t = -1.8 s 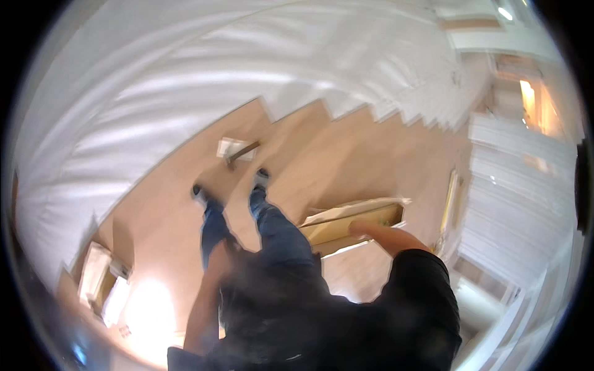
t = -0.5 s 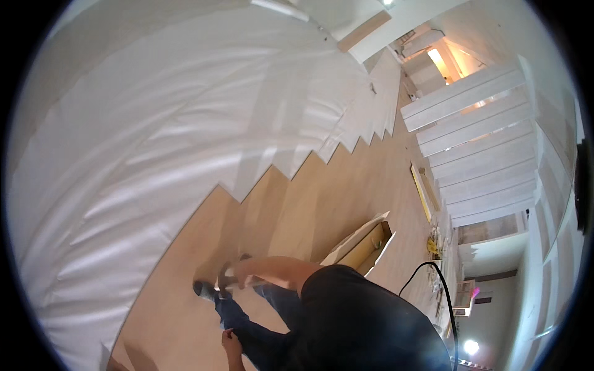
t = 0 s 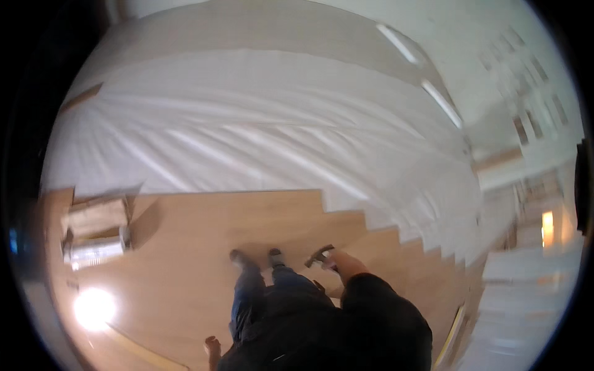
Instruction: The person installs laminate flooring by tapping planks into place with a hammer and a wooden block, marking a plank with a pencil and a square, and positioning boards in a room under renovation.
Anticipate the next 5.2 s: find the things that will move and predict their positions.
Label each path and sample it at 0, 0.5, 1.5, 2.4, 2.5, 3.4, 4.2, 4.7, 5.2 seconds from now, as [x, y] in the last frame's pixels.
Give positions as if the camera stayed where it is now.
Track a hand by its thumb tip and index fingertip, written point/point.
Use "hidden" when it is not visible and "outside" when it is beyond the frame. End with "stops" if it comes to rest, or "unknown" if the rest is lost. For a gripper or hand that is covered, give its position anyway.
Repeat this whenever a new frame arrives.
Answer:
claw hammer: [324, 259] [223, 280] [102, 282] [55, 253] [53, 250] [40, 234] hidden [37, 205] [46, 205]
pale rectangular tapping block: [329, 265] [227, 283] [104, 279] [57, 257] [55, 254] hidden hidden [37, 203] [45, 209]
left hand: [218, 339]/[217, 337] [216, 363]/[213, 359] [172, 370]/[173, 368] [79, 332]/[81, 332] [77, 332]/[79, 331] [27, 254]/[28, 257] unknown
right hand: [307, 260]/[311, 256] [252, 289]/[261, 284] [100, 285]/[101, 274] [55, 259]/[58, 252] [53, 256]/[57, 250] [43, 238]/[47, 238] [25, 217]/[28, 218] [43, 213]/[46, 211] [47, 209]/[49, 207]

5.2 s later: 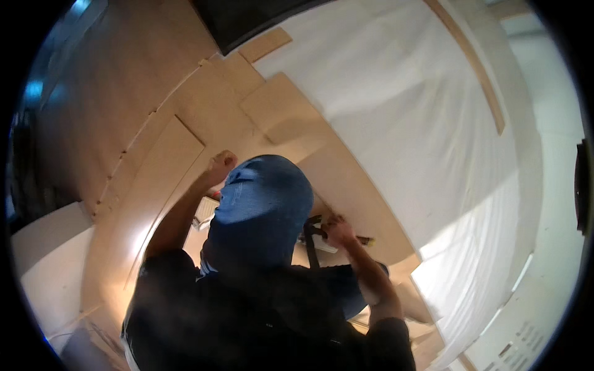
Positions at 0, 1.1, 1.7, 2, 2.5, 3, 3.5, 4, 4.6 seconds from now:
claw hammer: [334, 234] hidden [311, 171] [312, 168] [326, 158] [341, 178] [340, 183] stops
short laminate offcut: [265, 45] [256, 54] [242, 80] [245, 80] [243, 83] [262, 99] stops
left hand: [235, 162]/[234, 162] [256, 74]/[247, 51] [246, 100]/[234, 76] [247, 99]/[237, 75] [249, 98]/[240, 75] [264, 115]/[258, 94] [246, 118]/[243, 110] stops
right hand: [323, 237]/[323, 227] [327, 196]/[335, 190] [324, 193]/[333, 183] [320, 186]/[330, 175] [328, 173]/[329, 161] [344, 192]/[343, 183] [340, 196]/[342, 186] stops

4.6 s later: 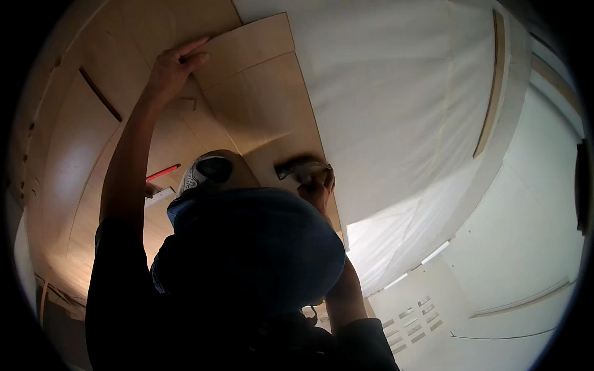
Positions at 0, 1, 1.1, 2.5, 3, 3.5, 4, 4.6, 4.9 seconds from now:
claw hammer: [307, 172] [307, 172] [307, 172] [309, 171] [309, 11] outside [254, 0] [248, 7] [252, 11]
left hand: [205, 56]/[206, 41] [206, 56]/[207, 40] [205, 56]/[207, 40] [200, 54]/[207, 39] [194, 57]/[193, 52] [194, 62]/[196, 56] [203, 61]/[194, 61] stops
right hand: [303, 185]/[310, 175] [303, 187]/[310, 175] [303, 187]/[310, 175] [306, 187]/[311, 177] [319, 27]/[323, 13] outside outside outside outside

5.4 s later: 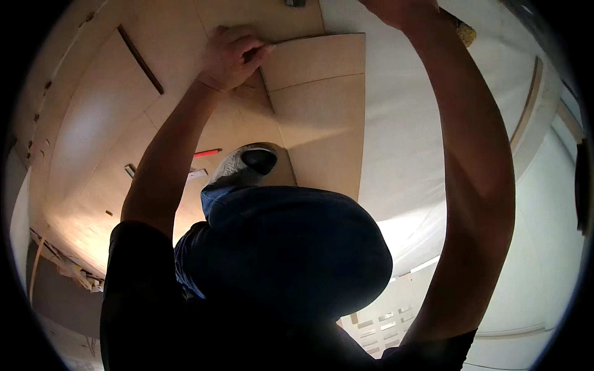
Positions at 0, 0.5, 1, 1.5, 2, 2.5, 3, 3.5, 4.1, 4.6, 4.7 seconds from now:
claw hammer: [297, 3] [330, 3] [365, 7] [369, 36] [353, 238] hidden hidden hidden hidden hidden hidden
short laminate offcut: [314, 58] [315, 64] [316, 61] [316, 62] [309, 53] [315, 43] [314, 46] [388, 15] outside outside outside
long laminate plank: [325, 160] [325, 160] [325, 160] [325, 160] [325, 160] [325, 160] [341, 160] [369, 178] [380, 143] [386, 122] [387, 121]
left hand: [271, 49]/[259, 50] [273, 53]/[261, 53] [272, 53]/[261, 52] [268, 50]/[259, 50] [269, 60]/[266, 48] [227, 97]/[229, 81] [284, 112]/[276, 95] [333, 123]/[327, 111] [361, 103]/[358, 105] [358, 84]/[342, 94] [359, 83]/[342, 95]
right hand: outside [351, 1]/outside [376, 4]/outside [369, 49]/[375, 32] [317, 206]/[322, 194] [327, 178]/[345, 168] [346, 186]/[358, 181] [391, 191]/[385, 192] [395, 174]/[389, 178] [405, 151]/[399, 159] [405, 150]/[400, 158]

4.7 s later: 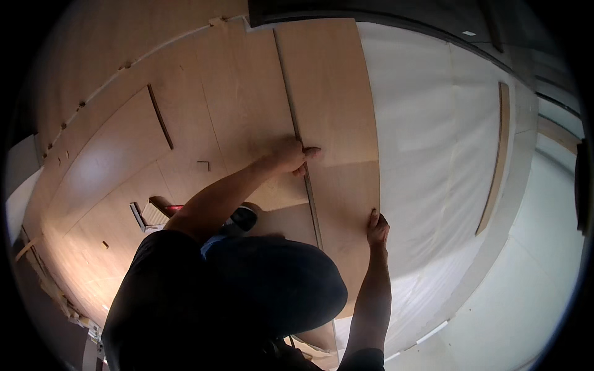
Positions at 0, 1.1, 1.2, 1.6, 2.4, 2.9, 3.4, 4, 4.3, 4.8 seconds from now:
short laminate offcut: [316, 34] [315, 36] [315, 36] [318, 36] [335, 46] [321, 75] [321, 83] [332, 89] [315, 55] [312, 45]
long laminate plank: [343, 179] [340, 178] [341, 179] [343, 179] [330, 210] [324, 225] [325, 224] [309, 211] [320, 199] [325, 192]
left hand: [320, 151]/[308, 164] [310, 156]/[294, 158] [328, 149]/[321, 146] [378, 138]/[363, 132] [371, 140]/[363, 133] [331, 166]/[363, 157] [323, 163]/[357, 149] [321, 179]/[355, 161] [327, 180]/[359, 164] [303, 175]/[326, 158]
right hand: [374, 209]/[373, 219] [368, 209]/[370, 214] [368, 211]/[369, 215] [369, 215]/[371, 223] [350, 264]/[360, 264] [353, 245]/[364, 244] [360, 244]/[358, 244] [353, 251]/[352, 250] [301, 257]/[308, 248] [263, 265]/[267, 254]

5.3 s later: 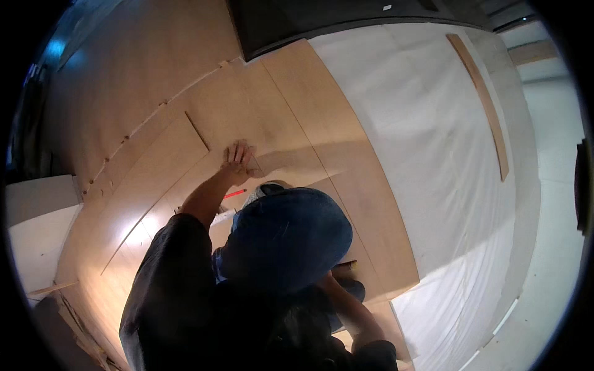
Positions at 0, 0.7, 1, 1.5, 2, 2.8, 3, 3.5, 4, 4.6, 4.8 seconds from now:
claw hammer: [343, 269] [348, 261] [370, 231] [372, 139] [400, 169] [404, 123] [419, 115] [409, 118] [403, 132] [438, 206] hidden
pale rectangular tapping block: hidden [336, 231] [368, 197] [369, 110] [365, 112] [361, 117] [360, 119] [358, 118] [357, 119] [392, 185] [404, 200]
left hand: [255, 172]/[249, 148] [256, 171]/[249, 145] [293, 150]/[293, 139] [370, 97]/[369, 98] [367, 91]/[364, 95] [365, 104]/[362, 99] [363, 106]/[361, 101] [362, 106]/[359, 99] [359, 107]/[362, 101] [376, 176]/[386, 158] [385, 191]/[399, 173]
right hand: [299, 263]/[303, 246] [333, 249]/[335, 244] [361, 226]/[368, 222] [367, 139]/[377, 137] [392, 165]/[399, 173] [403, 128]/[410, 127] [410, 120]/[416, 120] [405, 126]/[411, 123] [401, 139]/[407, 135] [442, 209]/[448, 209] [447, 208]/[450, 207]

